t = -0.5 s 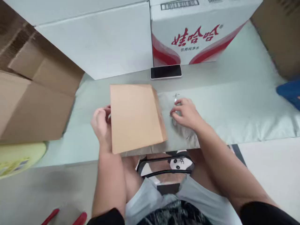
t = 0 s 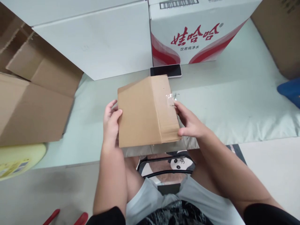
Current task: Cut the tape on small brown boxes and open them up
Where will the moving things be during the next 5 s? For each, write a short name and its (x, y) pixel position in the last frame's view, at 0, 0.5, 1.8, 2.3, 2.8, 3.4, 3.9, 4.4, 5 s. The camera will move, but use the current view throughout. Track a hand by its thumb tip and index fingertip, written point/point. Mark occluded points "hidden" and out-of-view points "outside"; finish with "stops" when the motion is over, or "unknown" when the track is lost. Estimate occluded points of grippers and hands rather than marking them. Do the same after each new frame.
small brown cardboard box: (148, 112) (149, 113) (170, 134) (163, 120) (155, 103) (159, 104) (154, 104) (150, 103) (149, 102)
left hand: (122, 108)/(116, 102) (124, 110)/(118, 100) (131, 125)/(138, 115) (133, 122)/(136, 105) (117, 114)/(115, 95) (138, 136)/(125, 98) unknown
right hand: (181, 135)/(164, 101) (160, 147)/(156, 127) (175, 104)/(168, 102) unknown

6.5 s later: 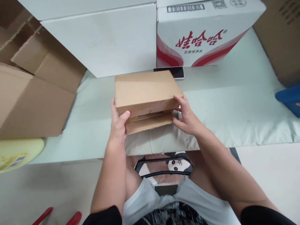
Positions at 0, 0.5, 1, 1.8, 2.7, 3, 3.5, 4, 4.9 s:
left hand: (129, 111)/(119, 94) (129, 112)/(119, 94) (130, 112)/(119, 94) (138, 116)/(123, 96) stops

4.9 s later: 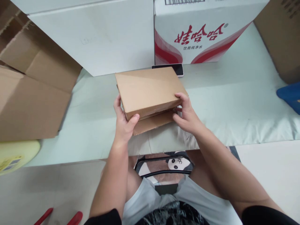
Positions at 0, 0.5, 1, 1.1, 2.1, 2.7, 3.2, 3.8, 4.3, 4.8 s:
left hand: (138, 118)/(121, 95) (138, 118)/(121, 96) (138, 118)/(121, 97) (139, 119)/(121, 97) (117, 112)/(121, 98) (123, 119)/(121, 98) (127, 117)/(121, 99) stops

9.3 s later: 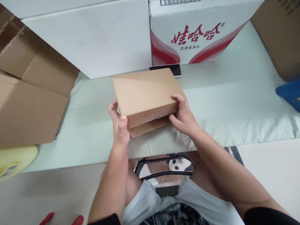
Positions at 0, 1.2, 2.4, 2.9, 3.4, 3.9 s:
small brown cardboard box: (148, 101) (148, 101) (145, 101) (141, 100) (133, 101) (119, 113)
white utility knife: hidden hidden hidden hidden (176, 100) (177, 110)
left hand: (123, 119)/(118, 102) (122, 118)/(118, 103) (107, 114)/(112, 103) (113, 114)/(110, 104) (133, 144)/(109, 108) (124, 156)/(101, 119)
right hand: (172, 116)/(170, 97) (171, 116)/(169, 98) (171, 110)/(173, 97) (165, 117)/(167, 100) (163, 120)/(170, 112) (175, 110)/(178, 107)

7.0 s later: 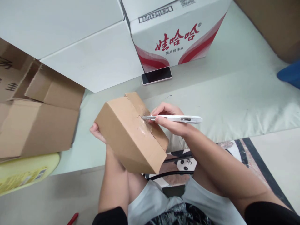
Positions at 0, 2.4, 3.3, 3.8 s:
small brown cardboard box: (132, 133) (123, 118) (126, 117) (127, 116)
white utility knife: (174, 119) hidden (175, 110) (175, 110)
left hand: (93, 122)/(107, 116) (89, 118)/(101, 110) (92, 123)/(107, 113) (93, 122)/(107, 114)
right hand: (151, 119)/(154, 119) (157, 117)/(152, 107) (154, 121)/(150, 102) (155, 121)/(151, 103)

